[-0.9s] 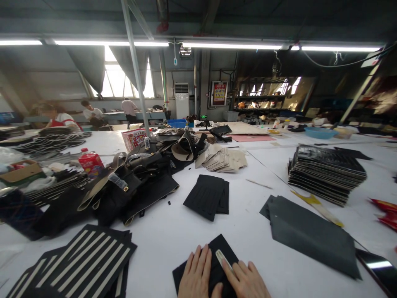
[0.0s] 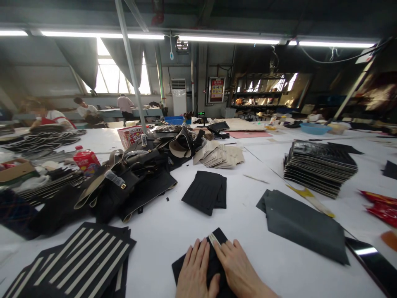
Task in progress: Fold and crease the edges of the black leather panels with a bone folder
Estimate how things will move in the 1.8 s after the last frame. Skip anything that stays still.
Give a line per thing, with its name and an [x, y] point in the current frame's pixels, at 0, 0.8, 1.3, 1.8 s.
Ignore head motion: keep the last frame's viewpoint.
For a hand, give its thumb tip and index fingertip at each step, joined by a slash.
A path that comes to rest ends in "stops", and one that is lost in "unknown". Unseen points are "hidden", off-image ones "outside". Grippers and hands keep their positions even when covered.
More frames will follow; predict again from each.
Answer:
cream bone folder: [216, 245] [239, 264] [233, 259] [228, 255]
black slotted leather panel: [206, 265] [216, 285] [212, 276] [204, 260]
left hand: [213, 276]/[211, 245] [208, 285]/[211, 258] outside/[212, 262] [207, 265]/[197, 235]
right hand: [226, 259]/[213, 241] [251, 275]/[240, 267] unknown

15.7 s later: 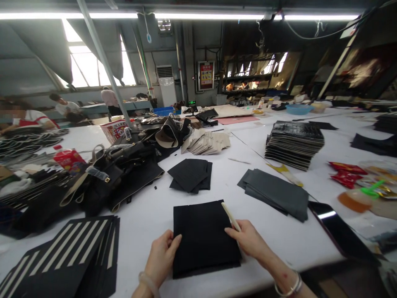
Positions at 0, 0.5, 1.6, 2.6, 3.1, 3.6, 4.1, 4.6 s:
cream bone folder: [231, 216] [230, 222] [230, 224] [227, 228] [226, 229] [224, 231] [217, 275] [233, 253]
right hand: [227, 229]/[234, 235] [227, 234]/[237, 239] [230, 237]/[237, 243] [232, 240]/[231, 238] unknown

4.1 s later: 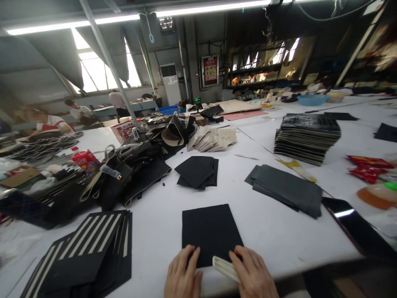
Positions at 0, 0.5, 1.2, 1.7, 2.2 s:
cream bone folder: [226, 268] [241, 247] [245, 233] [242, 231] [240, 229]
left hand: [195, 271]/[198, 252] [181, 257]/[179, 244] [190, 242]/[184, 242] [188, 245]/[184, 245] [184, 247]/[183, 247]
right hand: [247, 272]/[231, 254] [244, 256]/[238, 241] [242, 240]/[239, 234] unknown

